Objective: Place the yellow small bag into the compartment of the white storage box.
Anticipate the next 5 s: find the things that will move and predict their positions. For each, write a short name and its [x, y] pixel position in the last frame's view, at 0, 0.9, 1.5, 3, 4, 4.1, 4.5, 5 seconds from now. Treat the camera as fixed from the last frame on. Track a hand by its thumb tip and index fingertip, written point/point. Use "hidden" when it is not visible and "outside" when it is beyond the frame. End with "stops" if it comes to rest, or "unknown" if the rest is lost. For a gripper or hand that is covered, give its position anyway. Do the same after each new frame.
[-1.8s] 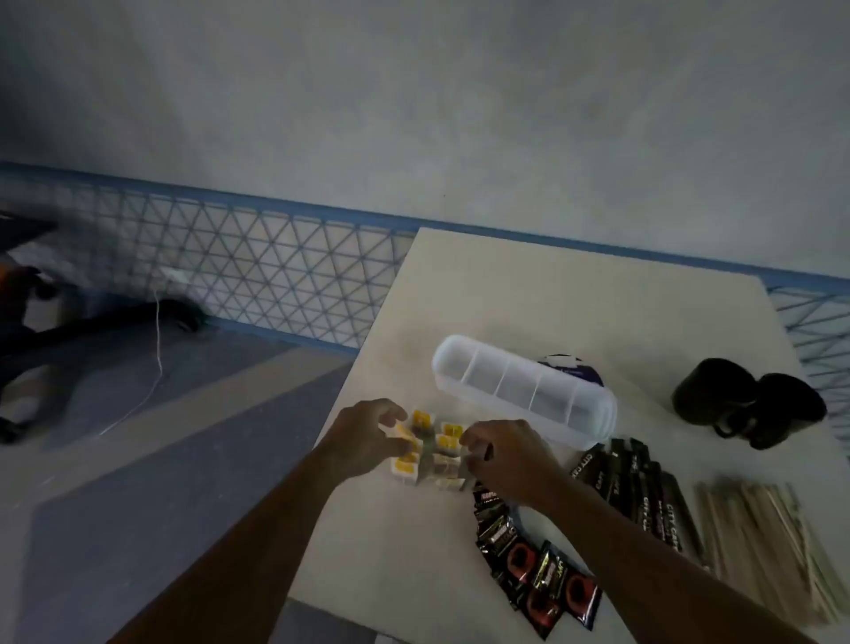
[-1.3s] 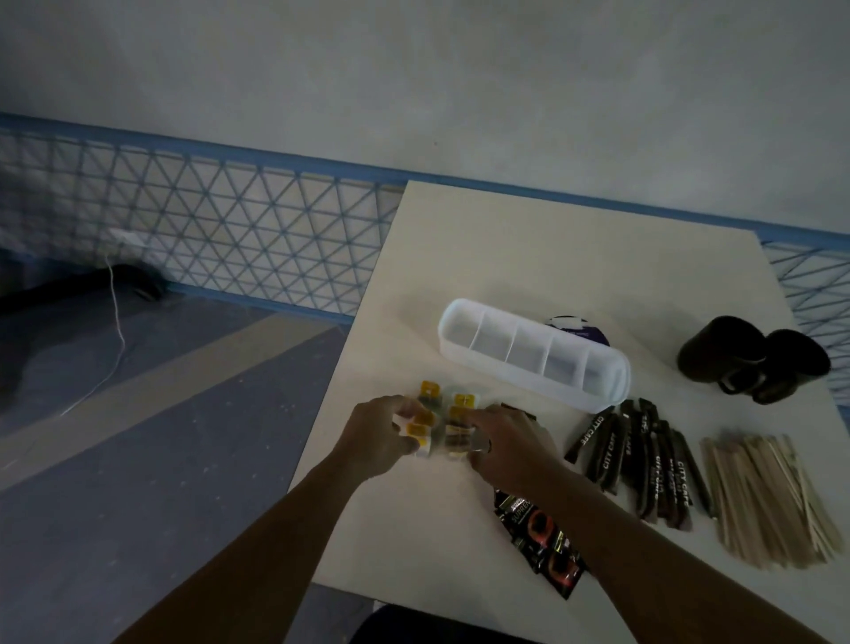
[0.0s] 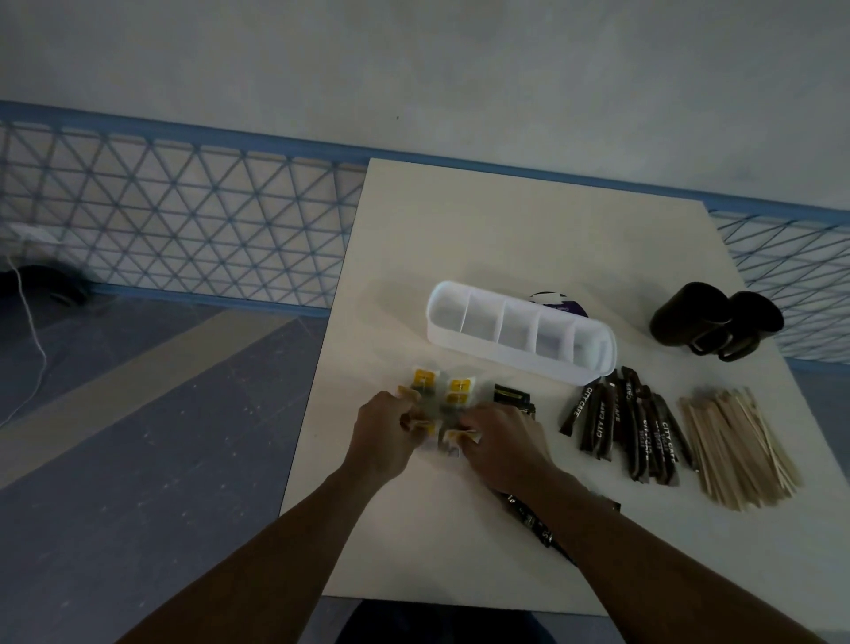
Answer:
bunch of yellow tea bags: [416, 420] [448, 310] [457, 305] [451, 309] [455, 313] [454, 313] [452, 303] [452, 303]
bunch of yellow tea bags: [458, 437] [497, 322] [487, 307] [479, 315] [478, 313] [477, 314] [479, 309] [483, 309]
left hand: [432, 430]/[422, 411] [450, 306]/[449, 304] [458, 300]/[457, 298] [451, 287]/[458, 283] [450, 305]/[463, 302] [450, 306]/[462, 302] [441, 310]/[449, 297] [380, 382]/[409, 349]
right hand: [459, 433]/[453, 417] [498, 312]/[504, 317] [489, 302]/[485, 299] [494, 311]/[482, 295] [481, 305]/[488, 317] [480, 309]/[488, 318] [480, 319]/[486, 313] [473, 387]/[458, 350]

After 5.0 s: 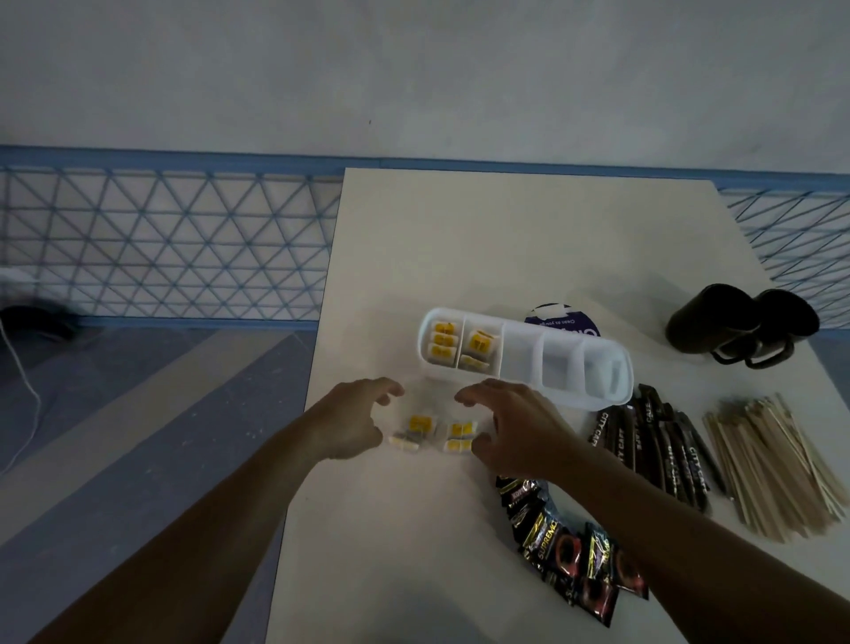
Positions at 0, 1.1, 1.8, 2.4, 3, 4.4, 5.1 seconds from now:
small bunch of yellow tea bags: [414, 430] [429, 372] [444, 336] [444, 342] [445, 353] stops
small bunch of yellow tea bags: [460, 437] [472, 387] [476, 348] [475, 347] [471, 360] [475, 350] [473, 348]
left hand: [371, 435]/[401, 391] [428, 372]/[430, 360] [444, 333]/[452, 325] [438, 345]/[451, 329] [442, 348]/[448, 342] [432, 336]/[441, 330] [427, 341]/[439, 333]
right hand: [475, 435]/[455, 391] [470, 385]/[471, 385] [473, 345]/[477, 344] [476, 347]/[473, 347] [465, 351]/[466, 344] [490, 345]/[487, 334] [481, 342]/[489, 338]

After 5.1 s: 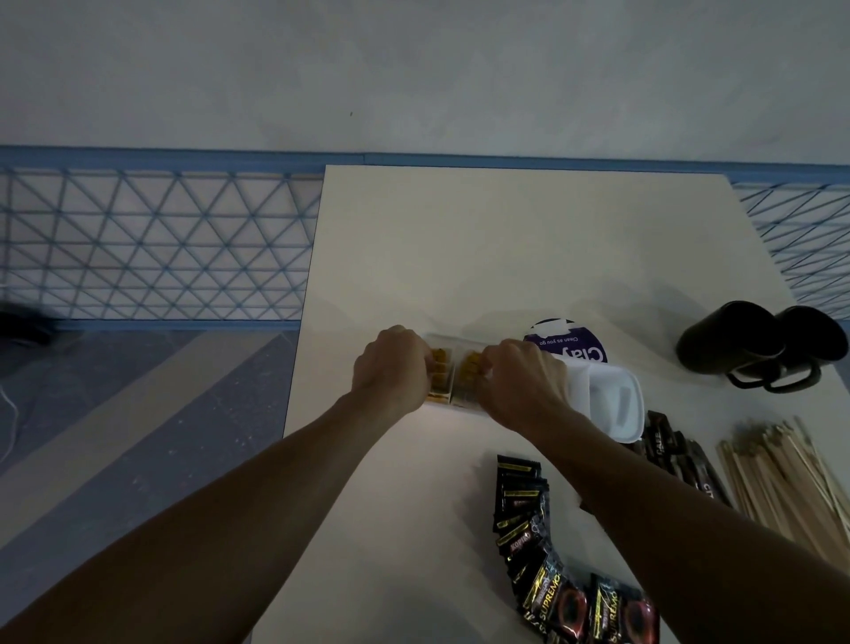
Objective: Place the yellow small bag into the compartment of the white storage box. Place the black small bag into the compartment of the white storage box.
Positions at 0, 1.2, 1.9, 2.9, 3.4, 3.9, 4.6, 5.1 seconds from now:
bunch of black coffee sachets: [522, 502] [522, 502] [522, 502] [515, 493] [514, 483] [507, 485] [528, 417] [531, 402]
left hand: [416, 372]/[429, 361] [425, 363]/[435, 362] [417, 360]/[423, 355] [511, 527]/[497, 467] [522, 540]/[502, 463] [523, 507]/[498, 474] [548, 433]/[524, 402] [542, 453]/[529, 412]
right hand: [476, 372]/[484, 365] [480, 361]/[486, 358] [500, 376]/[499, 361] [538, 524]/[539, 476] [543, 524]/[538, 474] [530, 506]/[535, 479] [557, 415]/[560, 398] [564, 409]/[565, 344]

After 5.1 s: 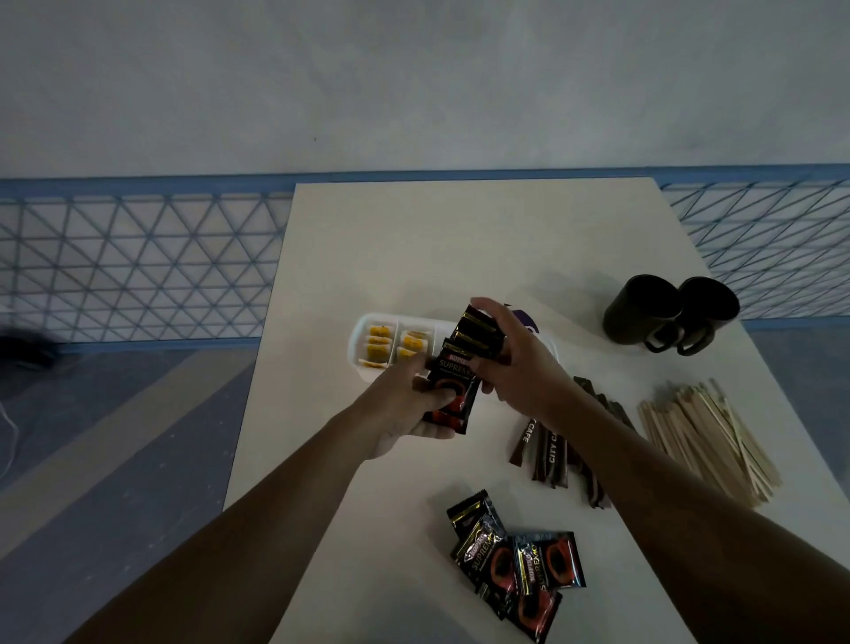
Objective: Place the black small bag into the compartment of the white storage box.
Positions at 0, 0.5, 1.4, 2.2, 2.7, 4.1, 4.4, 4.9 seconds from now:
bunch of black coffee sachets: [462, 368] [458, 342] [461, 316] [460, 336] [457, 337] [454, 337] stops
left hand: [456, 398]/[451, 369] [452, 377]/[446, 340] [446, 347]/[449, 325] [444, 358]/[439, 348] [437, 359]/[435, 348] [440, 368]/[438, 351] [437, 360]/[431, 327] [426, 327]/[436, 286]
right hand: [476, 362]/[472, 305] [468, 349]/[462, 333] [458, 329]/[463, 309] [469, 348]/[468, 327] [463, 349]/[467, 326] [447, 352]/[463, 318] [459, 348]/[469, 329] [449, 360]/[454, 324]

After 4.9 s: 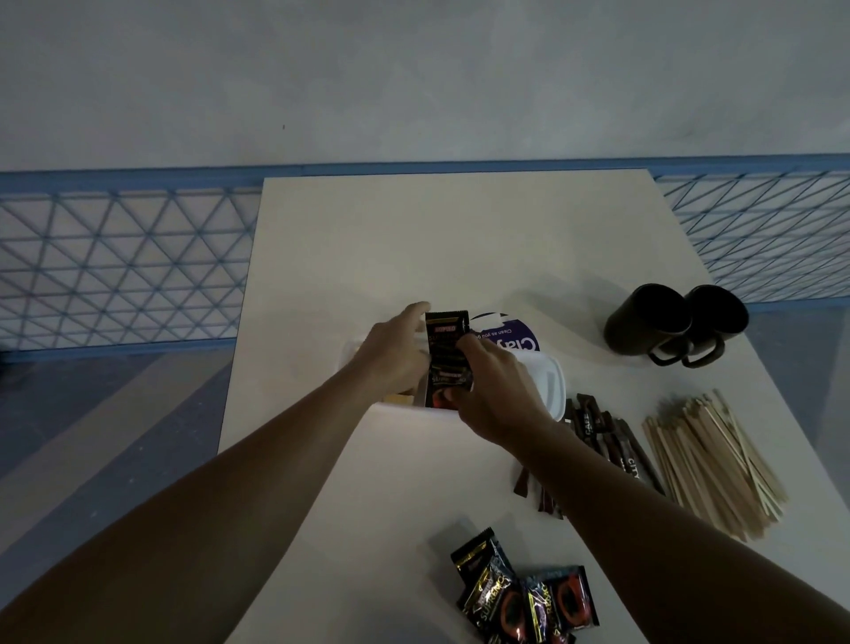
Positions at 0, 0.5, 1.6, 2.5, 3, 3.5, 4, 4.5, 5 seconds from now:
left hand: [421, 352]/[430, 303] [441, 323]/[450, 317] [433, 331]/[439, 328] [433, 343]/[433, 330] [439, 325]/[437, 329] [448, 355]/[442, 337] [441, 368]/[438, 357] [443, 344]/[442, 325] [426, 334]/[436, 327]
right hand: [447, 387]/[452, 347] [453, 382]/[449, 344] [454, 377]/[449, 340] [445, 387]/[442, 358] [446, 379]/[452, 366] [453, 373]/[454, 356] [454, 358]/[455, 355] [445, 390]/[451, 356] [457, 385]/[465, 364]

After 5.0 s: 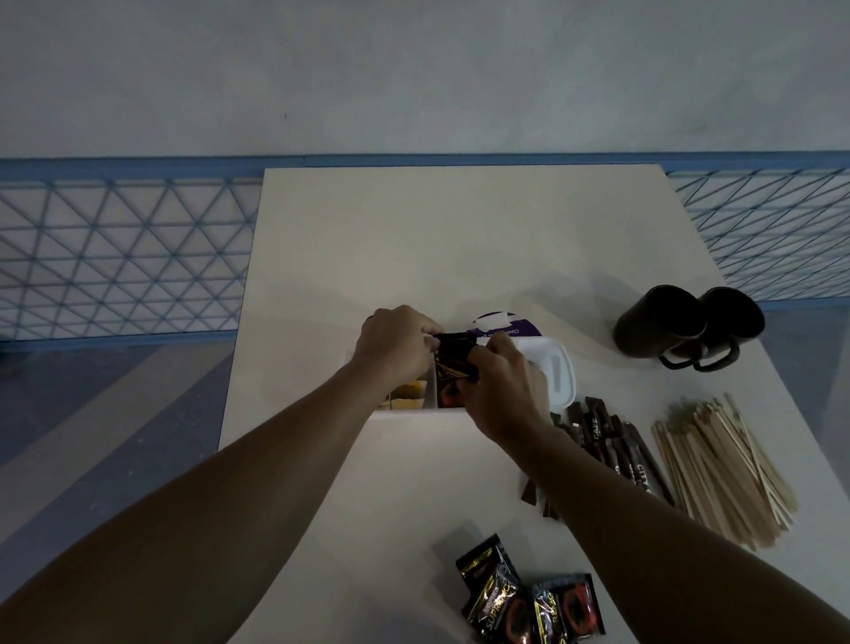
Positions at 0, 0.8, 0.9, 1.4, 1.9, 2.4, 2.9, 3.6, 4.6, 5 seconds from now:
bunch of black coffee sachets: [526, 600] [526, 600] [526, 600] [526, 600] [526, 600] [526, 600] [525, 599] [528, 598] [507, 565] [492, 559]
left hand: [433, 334]/[442, 328] [438, 330]/[439, 338] [438, 331]/[439, 336] [433, 326]/[432, 323] [462, 386]/[457, 394] [508, 505]/[490, 492] outside/[499, 507] outside/[485, 528] [492, 616]/[465, 509] [476, 589]/[462, 510]
right hand: [463, 387]/[472, 365] [452, 383]/[467, 345] [452, 383]/[470, 340] [467, 383]/[483, 342] [497, 412]/[500, 392] [534, 506]/[531, 489] [557, 630]/[539, 557] [556, 610]/[570, 597] [522, 579]/[528, 563] [506, 589]/[517, 582]

